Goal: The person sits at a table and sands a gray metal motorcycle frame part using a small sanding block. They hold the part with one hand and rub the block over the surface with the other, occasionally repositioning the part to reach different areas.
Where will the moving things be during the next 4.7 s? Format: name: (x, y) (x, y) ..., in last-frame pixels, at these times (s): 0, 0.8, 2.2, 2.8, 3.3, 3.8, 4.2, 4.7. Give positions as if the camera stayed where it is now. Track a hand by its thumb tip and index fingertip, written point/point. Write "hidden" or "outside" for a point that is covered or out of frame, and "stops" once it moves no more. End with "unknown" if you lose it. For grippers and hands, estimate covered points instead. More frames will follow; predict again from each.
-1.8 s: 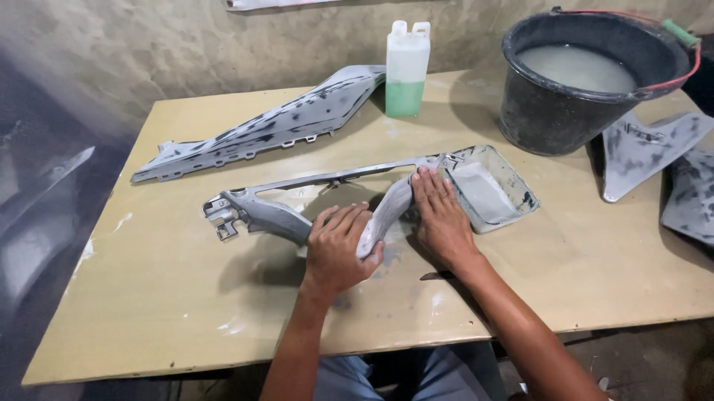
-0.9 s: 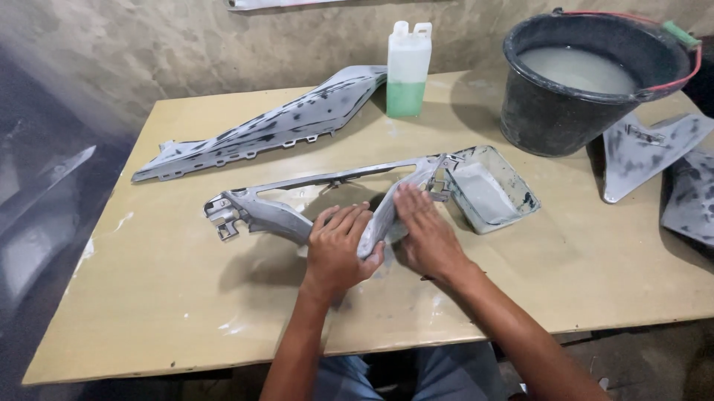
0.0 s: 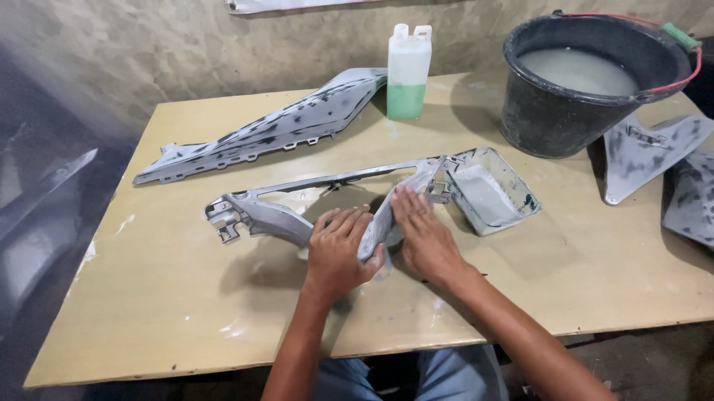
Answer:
right hand: (409, 239)/(391, 197) (422, 221)/(403, 183) (409, 232)/(392, 192) (422, 223)/(407, 186) (434, 210)/(423, 171) (434, 210)/(425, 172) (428, 216)/(421, 175) (432, 207)/(425, 171)

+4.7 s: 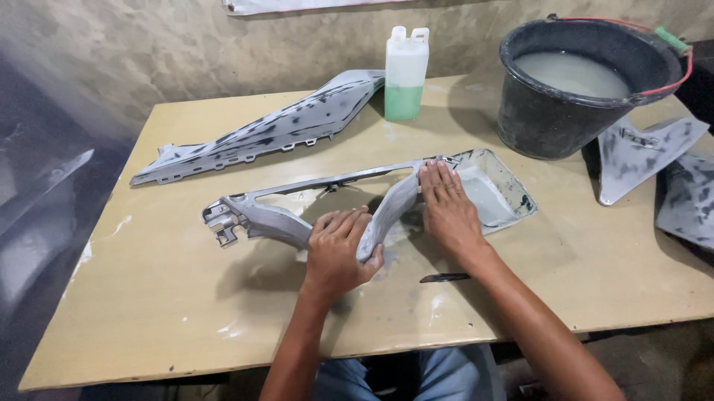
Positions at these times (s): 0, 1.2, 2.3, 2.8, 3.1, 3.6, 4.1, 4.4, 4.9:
right hand: (430, 207)/(423, 171) (408, 245)/(391, 200) (414, 237)/(394, 195) (412, 227)/(388, 190) (410, 229)/(390, 190) (404, 238)/(384, 196) (398, 249)/(378, 204) (422, 220)/(411, 177) (417, 226)/(401, 187)

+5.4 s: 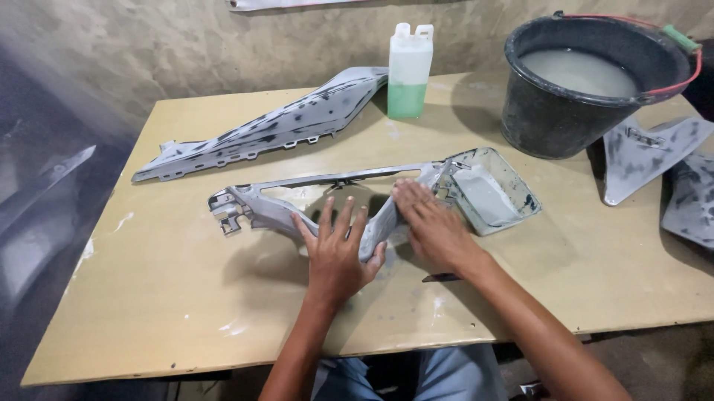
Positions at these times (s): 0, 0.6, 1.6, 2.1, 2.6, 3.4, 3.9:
right hand: (414, 230)/(395, 192) (406, 244)/(386, 199) (418, 236)/(401, 194) (428, 223)/(414, 182) (431, 223)/(416, 179) (401, 247)/(391, 206) (405, 249)/(394, 202)

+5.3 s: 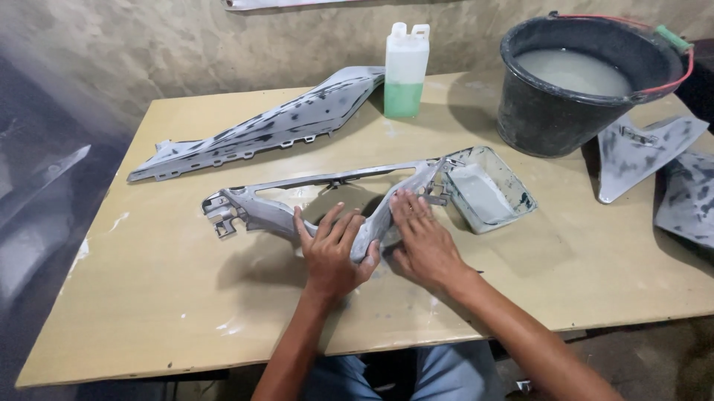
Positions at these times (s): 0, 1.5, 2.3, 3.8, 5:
right hand: (397, 250)/(391, 201) (394, 253)/(386, 204) (420, 222)/(415, 173) (425, 217)/(411, 173) (409, 214)/(399, 190)

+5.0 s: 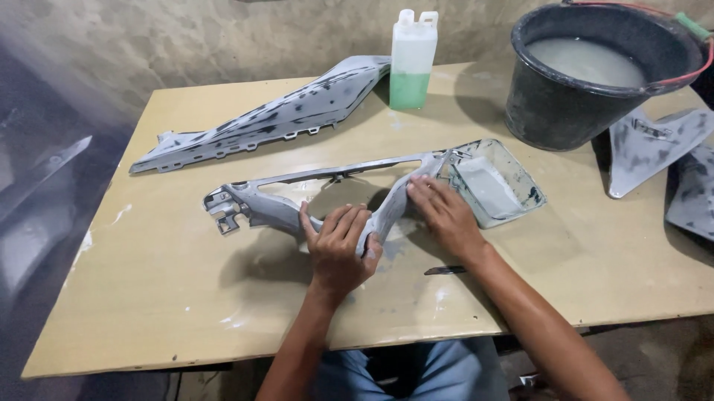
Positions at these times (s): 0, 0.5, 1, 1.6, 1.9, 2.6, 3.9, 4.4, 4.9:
gray V-shaped motorcycle frame part: (376, 223) (378, 224) (378, 227) (378, 228) (377, 227) (378, 226) (378, 222) (380, 212) (381, 186)
small gray sanding block: hidden (439, 184) (422, 181) (422, 179) (403, 191) (399, 195) hidden hidden hidden
left hand: (373, 235)/(372, 211) (372, 238)/(371, 214) (383, 243)/(370, 208) (381, 242)/(372, 211) (382, 241)/(370, 209) (382, 240)/(372, 211) (382, 237)/(374, 208) (384, 228)/(373, 203) (380, 203)/(368, 183)
right hand: (415, 208)/(405, 184) (425, 196)/(437, 172) (437, 205)/(422, 183) (425, 194)/(420, 181) (413, 215)/(403, 194) (408, 216)/(393, 200) (415, 208)/(401, 185) (425, 196)/(409, 173) (420, 179)/(408, 156)

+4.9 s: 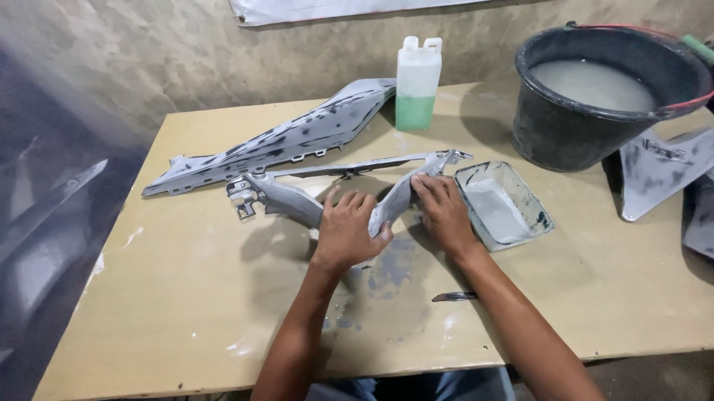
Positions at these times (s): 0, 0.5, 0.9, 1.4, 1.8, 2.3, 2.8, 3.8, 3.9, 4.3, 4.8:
gray V-shaped motorcycle frame part: (386, 208) (384, 205) (383, 204) (382, 204) (390, 195) stops
left hand: (384, 225)/(373, 206) (387, 219)/(375, 194) (388, 218)/(372, 191) (387, 218)/(371, 190) (388, 213)/(374, 190) (390, 212)/(375, 187) (389, 212)/(379, 183) (392, 209)/(386, 181) stops
right hand: (425, 201)/(412, 179) (422, 190)/(409, 173) (421, 192)/(410, 170) (420, 190)/(409, 170) (423, 186)/(412, 168) (427, 183)/(414, 164) stops

